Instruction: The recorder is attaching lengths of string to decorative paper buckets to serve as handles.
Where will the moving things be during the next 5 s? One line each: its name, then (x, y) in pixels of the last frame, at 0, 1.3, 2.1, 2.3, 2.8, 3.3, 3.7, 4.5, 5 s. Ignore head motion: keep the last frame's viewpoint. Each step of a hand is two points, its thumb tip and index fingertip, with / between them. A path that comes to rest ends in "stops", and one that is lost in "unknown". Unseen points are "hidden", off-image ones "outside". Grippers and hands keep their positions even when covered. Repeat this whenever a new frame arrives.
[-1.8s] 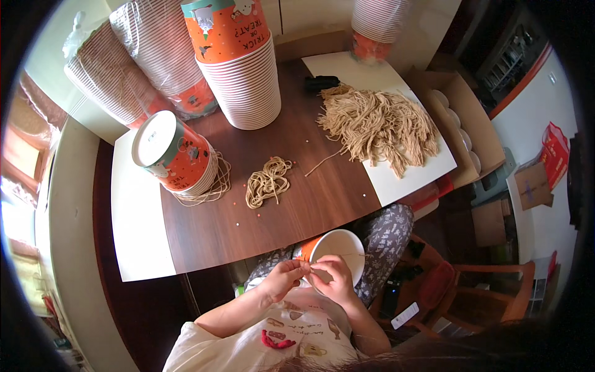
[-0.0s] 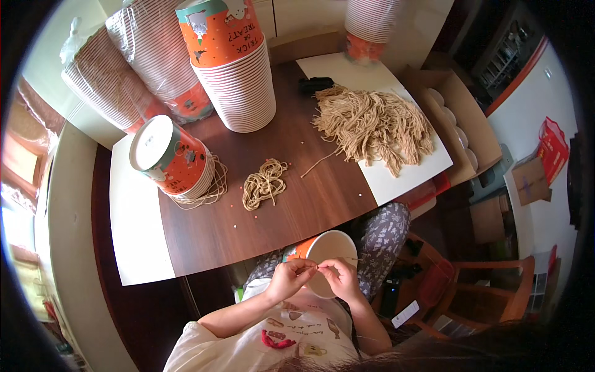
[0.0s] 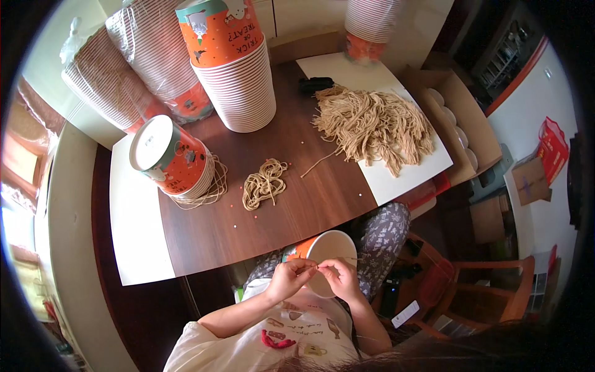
right hand: (320, 268)/(322, 264) (325, 269)/(327, 267) (322, 271)/(324, 263) (322, 271)/(324, 265) (322, 273)/(326, 271) (328, 271)/(330, 266) (329, 269)/(331, 267) stops

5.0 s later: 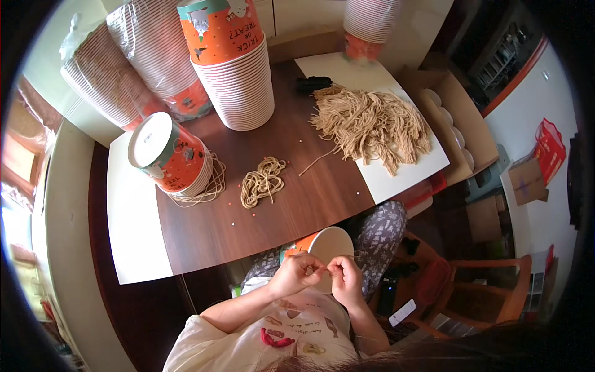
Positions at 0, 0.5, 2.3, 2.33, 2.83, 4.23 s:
orange Halloween paper bucket: (323, 249) (325, 250) (318, 262) (318, 262) (319, 266) (322, 268)
length of tan string: (326, 268) (324, 267) (308, 270) (307, 271) (308, 273) (321, 262)
left hand: (319, 272)/(321, 267) (318, 271)/(321, 266) (294, 264)/(294, 261) (292, 263)/(292, 260) (294, 264)/(292, 259) (300, 258)/(299, 253)
right hand: (330, 264)/(332, 265) (331, 264)/(332, 265) (321, 278)/(326, 266) (319, 280)/(324, 268) (319, 285)/(324, 273) (342, 270)/(345, 262)

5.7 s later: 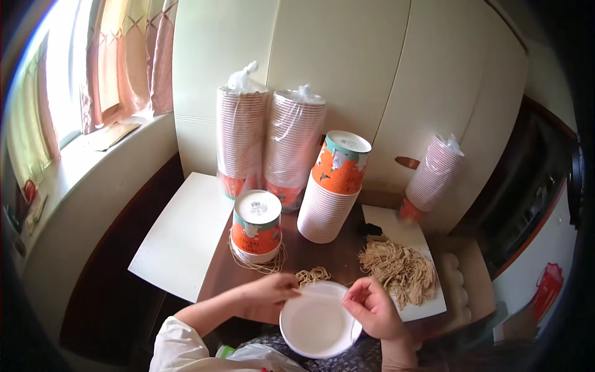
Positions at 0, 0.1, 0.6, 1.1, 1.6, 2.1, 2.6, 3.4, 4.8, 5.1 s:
orange Halloween paper bucket: (320, 321) (316, 284) (247, 160) (260, 198) (260, 219) (265, 219) (262, 220) (262, 219) (273, 222) (273, 222)
length of tan string: (321, 295) (316, 278) (251, 216) (253, 238) (250, 260) (257, 264) (255, 264) (257, 262) hidden hidden
left hand: (300, 294)/(297, 293) (285, 265)/(282, 263) (218, 194)/(217, 194) (229, 219)/(229, 217) (228, 238)/(231, 235) (259, 225)/(254, 199) (258, 229)/(259, 219) (254, 227)/(258, 210) (371, 190)/(374, 184) (356, 159)/(355, 150)
right hand: (344, 303)/(350, 292) (348, 292)/(355, 280) (283, 230)/(282, 225) (280, 257)/(276, 252) (276, 269)/(273, 267) (265, 276)/(262, 271) (261, 268)/(259, 255) (267, 266)/(266, 254) unknown

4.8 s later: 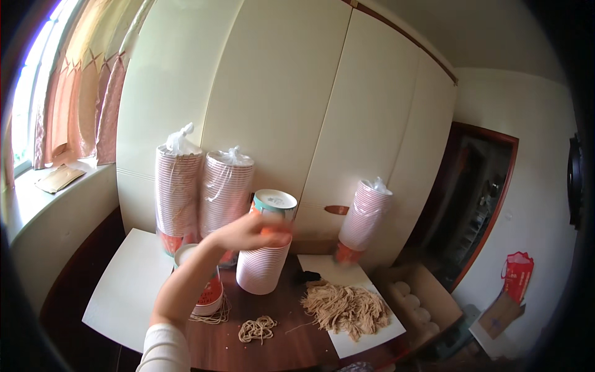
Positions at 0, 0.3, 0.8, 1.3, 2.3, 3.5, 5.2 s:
orange Halloween paper bucket: (273, 214) (264, 218) (260, 201) (293, 238) outside outside outside
length of tan string: hidden hidden hidden hidden hidden (250, 293) (243, 352)
small bundle of tan strings: (258, 328) (258, 328) (258, 328) (258, 328) (258, 328) (245, 312) (284, 324)
left hand: (284, 242)/(288, 235) (274, 213)/(272, 205) (263, 193)/(261, 185) (251, 241)/(239, 232) (251, 371)/(250, 370) (259, 266)/(259, 265) (295, 352)/(295, 351)
right hand: outside/(471, 371) outside/(446, 368) outside outside outside outside/(306, 367) (302, 356)/(300, 348)

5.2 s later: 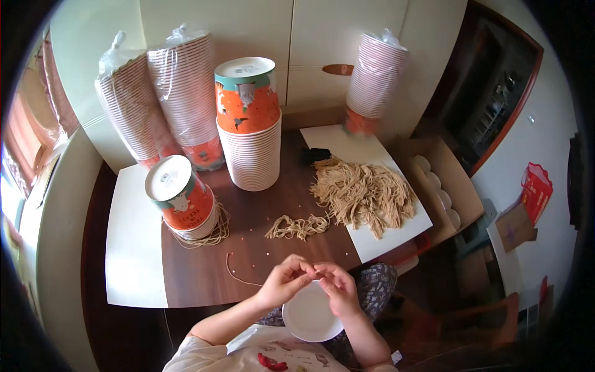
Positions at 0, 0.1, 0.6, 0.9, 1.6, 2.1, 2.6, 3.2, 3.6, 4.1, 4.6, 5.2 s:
length of tan string: (249, 283) (253, 283) (274, 286) (280, 286) (255, 284) (254, 285) (254, 285) (252, 284) (323, 290) (333, 258) (316, 245) (317, 243)
left hand: (310, 274)/(311, 272) (317, 284)/(319, 283) (318, 300)/(321, 303) (308, 318)/(312, 314) (301, 289)/(304, 285) (300, 292)/(304, 287) (302, 290)/(304, 283) (303, 284)/(305, 282) (298, 259)/(301, 261) (327, 279)/(332, 277) (311, 268)/(318, 270) (311, 277)/(313, 273)
right hand: (319, 279)/(316, 268) (323, 285)/(321, 276) (328, 293)/(326, 291) (326, 301)/(324, 302) (310, 291)/(310, 289) (307, 293)/(312, 290) (309, 291)/(311, 289) (312, 292)/(312, 290) (334, 294)/(336, 287) (343, 248)/(340, 242) (324, 271)/(323, 267) (302, 290)/(303, 287)

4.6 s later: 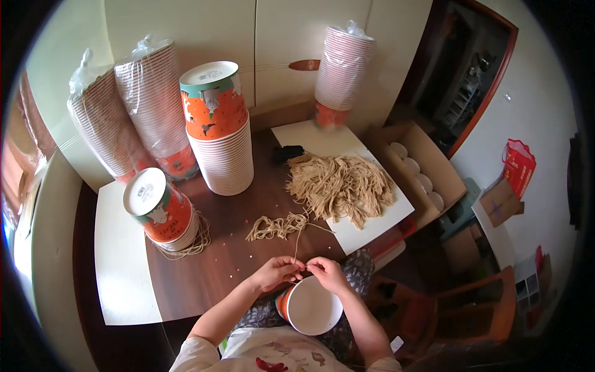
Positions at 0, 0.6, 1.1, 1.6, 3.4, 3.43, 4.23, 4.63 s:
left hand: (296, 265)/(303, 266) (297, 274)/(298, 270) (300, 275)/(300, 263) (290, 282)/(290, 277) (293, 272)/(297, 273) (293, 272)/(297, 273) (294, 272)/(298, 273) (297, 275)/(301, 275)
right hand: (309, 266)/(307, 263) (289, 288)/(290, 285) (299, 278)/(302, 271) (303, 274)/(309, 270) (302, 274)/(307, 270) (302, 274)/(307, 270) (300, 277)/(303, 274) (304, 273)/(306, 272)

